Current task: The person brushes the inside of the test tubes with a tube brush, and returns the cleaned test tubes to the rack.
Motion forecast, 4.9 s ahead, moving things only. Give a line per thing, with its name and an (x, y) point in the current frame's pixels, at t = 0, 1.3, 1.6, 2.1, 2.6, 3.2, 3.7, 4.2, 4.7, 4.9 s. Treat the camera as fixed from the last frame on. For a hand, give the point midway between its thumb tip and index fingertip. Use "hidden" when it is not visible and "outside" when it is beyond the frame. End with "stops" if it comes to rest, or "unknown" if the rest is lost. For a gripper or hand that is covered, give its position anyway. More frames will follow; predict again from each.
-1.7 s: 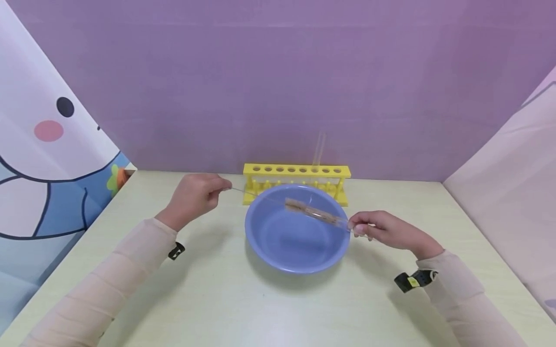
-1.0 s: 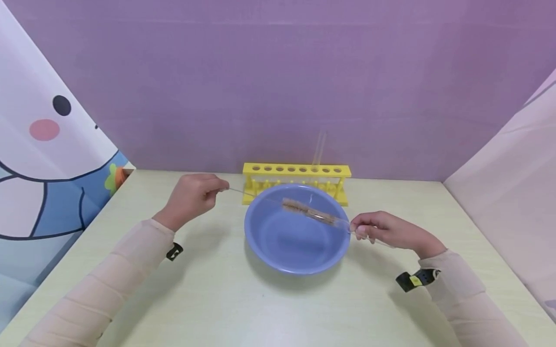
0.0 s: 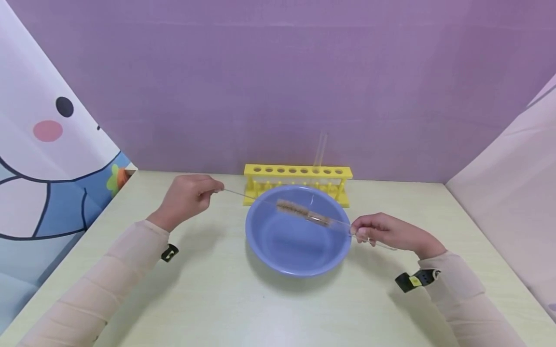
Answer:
wire tube brush with brown bristles: (282, 205) (280, 205) (277, 204) (265, 197) (261, 194) (263, 197) (265, 198) stops
clear glass test tube: (349, 228) (357, 230) (360, 230) (362, 230) (360, 231) (355, 229) stops
left hand: (213, 188) (210, 187) (208, 187) (195, 182) (189, 179) (188, 179) (191, 179) (192, 180) (196, 177) (198, 178)
right hand: (355, 236) (362, 237) (366, 238) (367, 238) (364, 237) (358, 234) stops

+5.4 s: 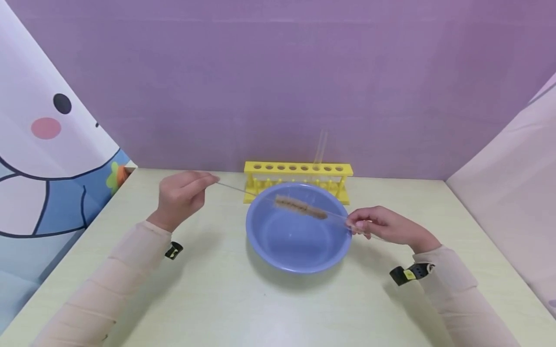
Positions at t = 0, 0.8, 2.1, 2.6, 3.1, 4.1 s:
wire tube brush with brown bristles: (280, 200) (285, 200) (290, 201) (294, 202) (296, 200) (299, 206)
clear glass test tube: (347, 224) (342, 218) (337, 213) stops
left hand: (206, 179) (212, 185) (218, 193) (224, 195) (229, 197) (237, 199)
right hand: (351, 229) (349, 226) (343, 222) (340, 221) stops

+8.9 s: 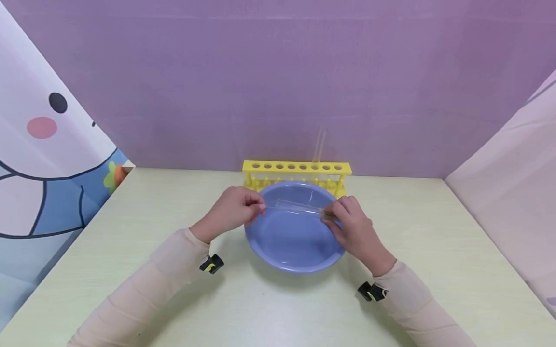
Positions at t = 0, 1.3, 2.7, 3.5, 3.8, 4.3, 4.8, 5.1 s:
wire tube brush with brown bristles: (318, 212) (317, 209) (315, 207) (313, 209) (311, 210) (309, 210) stops
clear glass test tube: (320, 212) (322, 210) (327, 210) (329, 213) (331, 215) stops
left hand: (262, 211) (262, 206) (253, 199) (248, 200) (248, 200) (244, 200) (240, 200) (238, 200)
right hand: (323, 218) (324, 213) (331, 214) (335, 220) (336, 222) (338, 224) stops

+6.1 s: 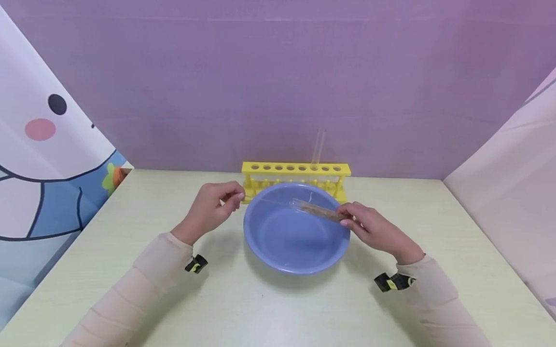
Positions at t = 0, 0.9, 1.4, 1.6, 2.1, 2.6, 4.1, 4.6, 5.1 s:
wire tube brush with brown bristles: (304, 205) (301, 208) (300, 208) (299, 208) (299, 207) (300, 207) (293, 206) (291, 207) (290, 208)
clear glass test tube: (332, 214) (331, 216) (330, 216) (330, 217) (330, 216) (331, 215) (333, 218) (337, 219) (342, 223)
left hand: (241, 199) (237, 196) (231, 194) (230, 194) (235, 194) (232, 196) (223, 194) stops
right hand: (338, 222) (336, 224) (337, 225) (336, 225) (335, 224) (336, 223) (339, 224) (343, 226) (348, 230)

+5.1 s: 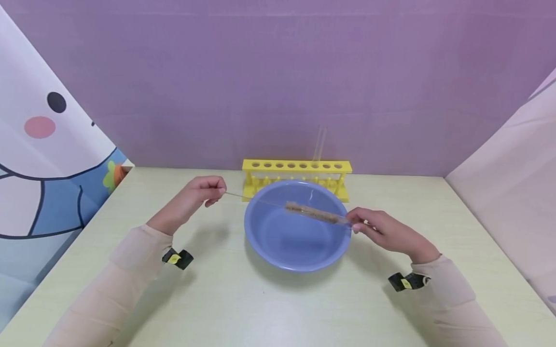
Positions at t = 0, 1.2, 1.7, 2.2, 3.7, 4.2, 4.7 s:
wire tube brush with brown bristles: (290, 206) (286, 207) (283, 207) (259, 187) (264, 214) (272, 218) (278, 219)
clear glass test tube: (343, 221) (351, 224) (355, 225) (369, 220) (367, 175) (367, 159) (359, 144)
left hand: (220, 194) (215, 196) (212, 195) (190, 184) (204, 195) (217, 194) (225, 193)
right hand: (349, 228) (357, 231) (359, 231) (376, 229) (368, 182) (362, 162) (356, 138)

